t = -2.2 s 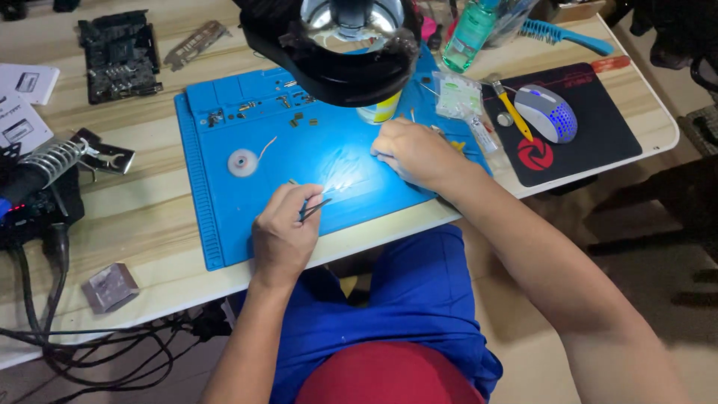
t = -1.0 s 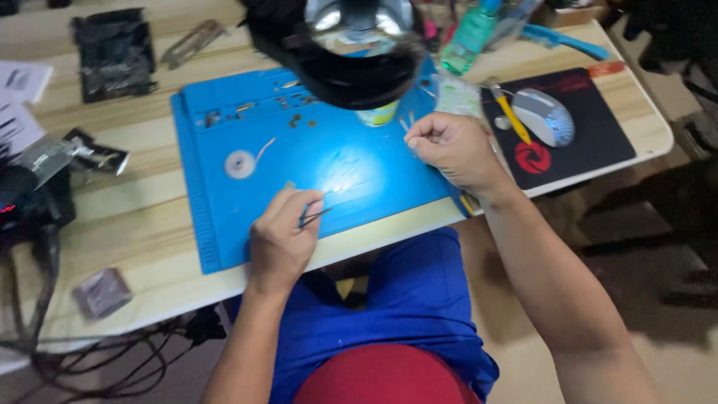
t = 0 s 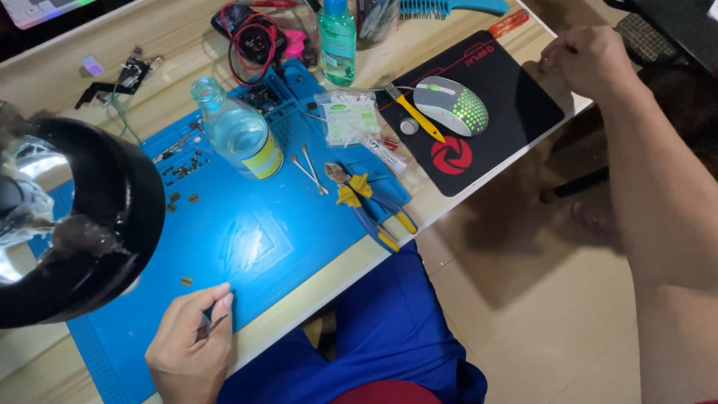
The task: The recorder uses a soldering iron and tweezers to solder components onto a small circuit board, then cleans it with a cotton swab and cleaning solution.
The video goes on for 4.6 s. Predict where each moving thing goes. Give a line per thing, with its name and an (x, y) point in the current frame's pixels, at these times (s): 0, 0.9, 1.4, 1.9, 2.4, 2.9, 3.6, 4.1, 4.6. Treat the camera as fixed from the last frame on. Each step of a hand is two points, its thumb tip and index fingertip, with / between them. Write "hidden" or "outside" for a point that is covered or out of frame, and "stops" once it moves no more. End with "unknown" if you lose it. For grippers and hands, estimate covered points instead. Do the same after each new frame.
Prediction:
black tweezers: (209, 320) (174, 348) (92, 372) (99, 351) (106, 332) stops
small dark metal component: (543, 65) (551, 77) stops
left hand: (228, 303)/(220, 289) (200, 315)/(196, 311) (118, 335)/(138, 324) (131, 329)/(79, 298) (165, 353)/(147, 341) (180, 364)/(177, 358) (214, 274)/(208, 272) (250, 240)/(245, 236) (243, 244)/(239, 236)
right hand: (557, 54)/(549, 57) (509, 251)/(505, 256) (381, 347)/(375, 335) (389, 316)/(391, 314) (394, 318)/(395, 317) (392, 315)/(392, 315) (395, 309)/(395, 306) stops

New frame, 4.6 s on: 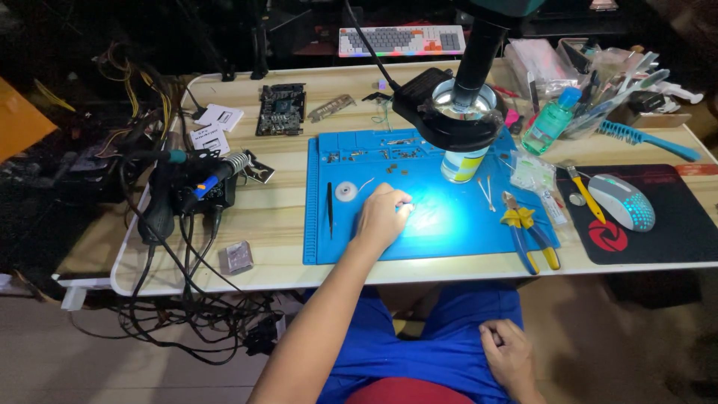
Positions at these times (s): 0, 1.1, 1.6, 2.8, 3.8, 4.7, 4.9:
right hand: (484, 332)/(483, 330) (483, 331)/(482, 330) (483, 329)/(482, 328) (497, 209)/(500, 209) (555, 158)/(555, 154) (570, 194)/(575, 188) (591, 175)/(594, 170)

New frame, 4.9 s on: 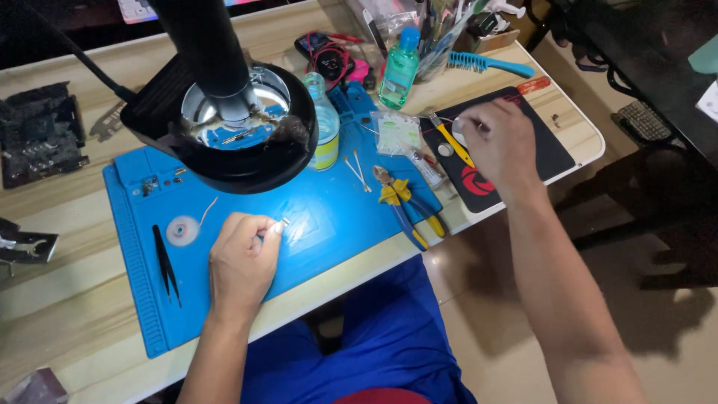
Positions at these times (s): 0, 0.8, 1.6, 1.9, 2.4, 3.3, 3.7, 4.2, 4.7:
black tweezers: (166, 265) (166, 265) (166, 265) (166, 265) (166, 265) (143, 241) (242, 210) (245, 217) (256, 223)
silver precision knife: hidden hidden (407, 155) (398, 151) (432, 157) (371, 225) (361, 209) (352, 208) (351, 197)
plastic bag of cotton swabs: (398, 134) (400, 136) (419, 126) (425, 132) stops
left hand: (282, 228)/(274, 232) (281, 237)/(274, 232) (286, 229)/(273, 246) (279, 226)/(270, 238) (263, 223)/(263, 220) (151, 260)/(139, 264) (267, 225)/(248, 219) (268, 225)/(253, 208) (275, 228)/(267, 217)
right hand: (462, 127)/(463, 121) (407, 157)/(410, 121) (432, 135)/(436, 130) (421, 159)/(430, 156) (445, 167)/(450, 160) (340, 232)/(344, 235) (330, 210)/(323, 200) (322, 214)/(318, 207) (316, 216)/(315, 211)

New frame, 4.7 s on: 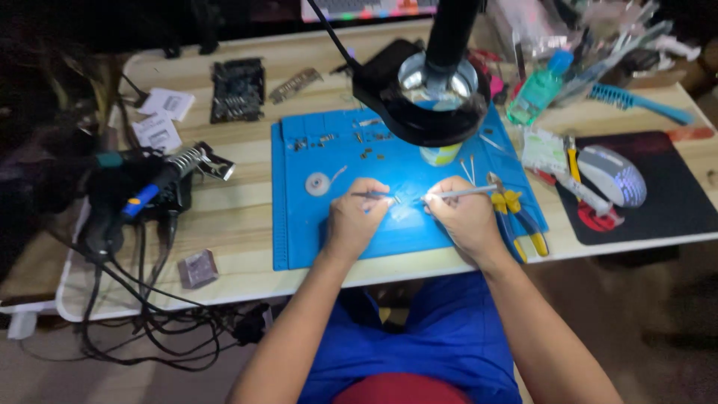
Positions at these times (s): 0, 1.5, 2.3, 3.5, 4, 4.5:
right hand: (425, 201)/(424, 197) (413, 205)/(413, 196) stops

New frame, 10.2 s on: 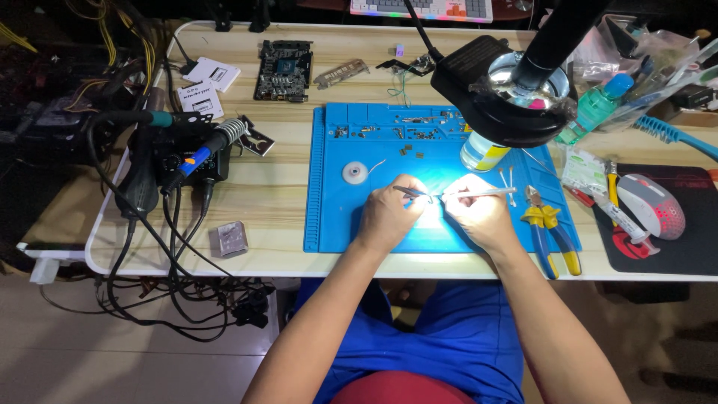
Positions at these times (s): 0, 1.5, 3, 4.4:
silver precision knife: (478, 193) (475, 195) (477, 195) (502, 195)
right hand: (445, 202)/(452, 204) (445, 201)/(450, 205) (448, 202)/(453, 205) (463, 185)/(464, 184)

